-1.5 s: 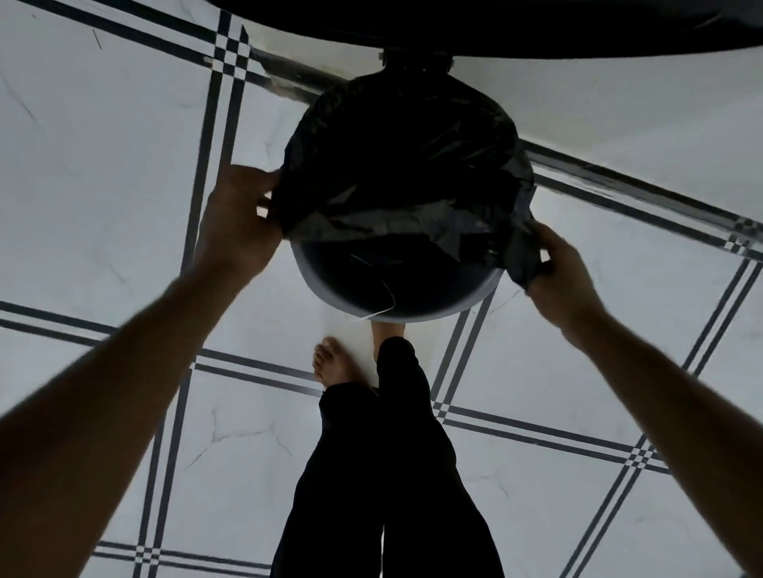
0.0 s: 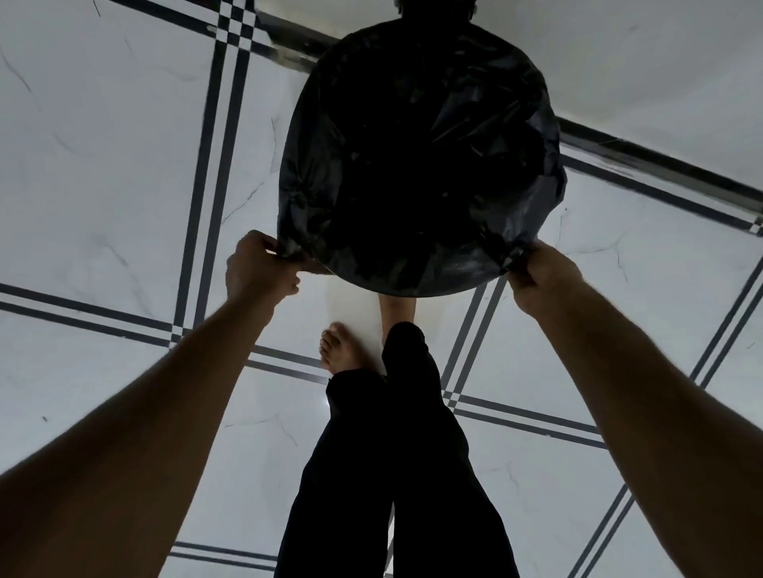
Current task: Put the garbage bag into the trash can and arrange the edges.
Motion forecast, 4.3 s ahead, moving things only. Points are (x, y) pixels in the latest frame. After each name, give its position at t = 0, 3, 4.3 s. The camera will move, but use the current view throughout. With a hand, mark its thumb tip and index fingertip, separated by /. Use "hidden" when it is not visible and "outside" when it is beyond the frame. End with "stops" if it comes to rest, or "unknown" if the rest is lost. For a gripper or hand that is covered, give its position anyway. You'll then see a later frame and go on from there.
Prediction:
black garbage bag: (420, 161) (422, 164) (439, 168)
left hand: (310, 261)/(287, 254) (467, 122)/(450, 130) (363, 96)/(351, 50)
right hand: (514, 240)/(510, 238) (528, 211)/(548, 171) (560, 79)/(537, 64)

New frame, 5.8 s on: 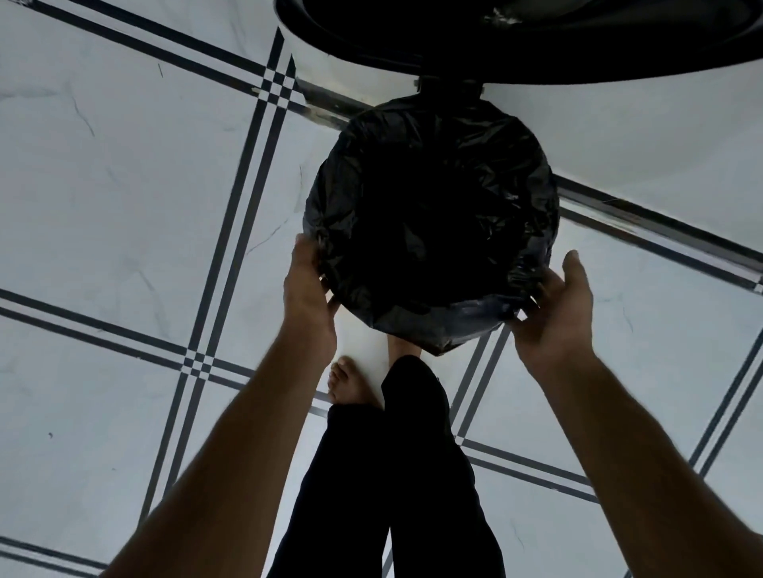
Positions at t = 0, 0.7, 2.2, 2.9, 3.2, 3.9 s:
left hand: (308, 237)/(333, 237) (308, 279)/(341, 281) (293, 265)/(325, 267) (290, 258)/(331, 274) (292, 258)/(331, 274) (306, 273)/(333, 279)
right hand: (567, 254)/(520, 250) (537, 290)/(494, 291) (568, 256)/(547, 249) (539, 282)/(531, 267) (530, 288)/(518, 274) (538, 290)/(532, 284)

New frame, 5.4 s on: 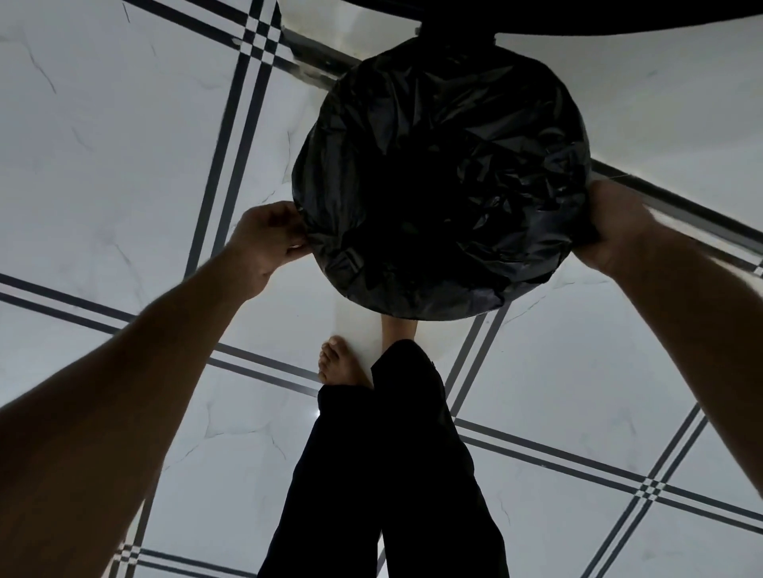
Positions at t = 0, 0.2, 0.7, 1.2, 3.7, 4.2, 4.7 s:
black garbage bag: (441, 181) (438, 181) (437, 183) (444, 185) hidden (428, 198) (432, 193)
left hand: (306, 234)/(319, 222) (301, 223)/(318, 210) (262, 150)/(276, 133) (321, 115)/(320, 100) unknown
right hand: (551, 192)/(535, 183) (567, 201)/(553, 183) (564, 179)/(589, 144) (589, 160)/(596, 140) unknown

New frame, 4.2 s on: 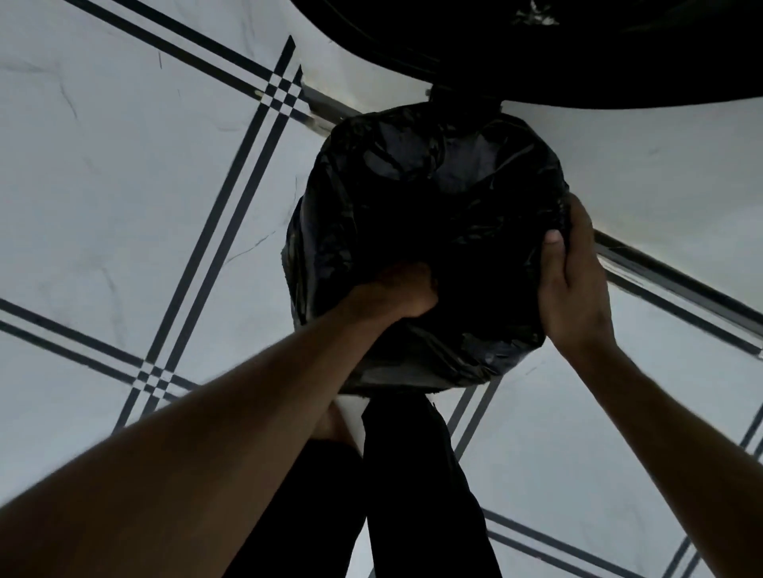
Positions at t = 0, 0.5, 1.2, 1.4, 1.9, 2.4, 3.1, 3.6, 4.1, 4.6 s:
black garbage bag: (429, 248) (433, 243) (434, 236) (437, 235) (443, 237) stops
curved black trash can handle: hidden hidden hidden hidden hidden hidden (409, 398) (413, 415) (413, 420) hidden
left hand: (431, 283)/(420, 283) (343, 378)/(347, 343) (289, 275)/(311, 282) (301, 270)/(315, 280) (317, 303)/(326, 300) (321, 293)/(276, 229) (308, 315)/(313, 293) (296, 315)/(317, 293) (300, 296)/(303, 294) (296, 248)/(311, 236)
right hand: (557, 226)/(571, 186) (505, 368)/(523, 357) (560, 346)/(509, 339) (561, 335)/(504, 322) (514, 366)/(445, 361) (487, 365)/(427, 360) (491, 359)/(430, 357) (463, 363)/(431, 361) (466, 343)/(446, 346) (483, 343)/(468, 326)

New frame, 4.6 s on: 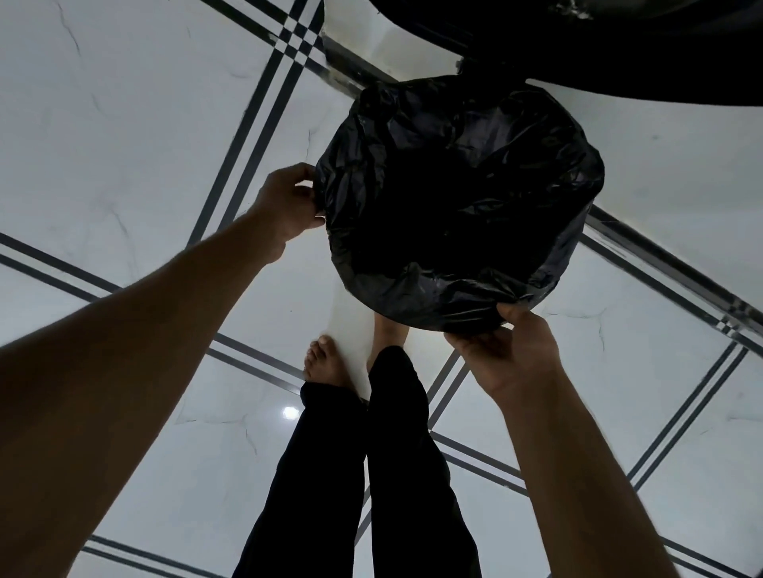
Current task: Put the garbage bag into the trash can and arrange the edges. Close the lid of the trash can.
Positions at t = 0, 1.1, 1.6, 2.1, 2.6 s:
round black trash can lid: (578, 41) (578, 41) (578, 41) (562, 85) (455, 204)
left hand: (320, 208)/(335, 197) (334, 171)/(338, 169) (308, 149)/(321, 143) outside (363, 290)/(343, 268)
right hand: (486, 303)/(473, 288) (490, 320)/(496, 303) (616, 274)/(624, 253) outside (530, 317)/(553, 295)

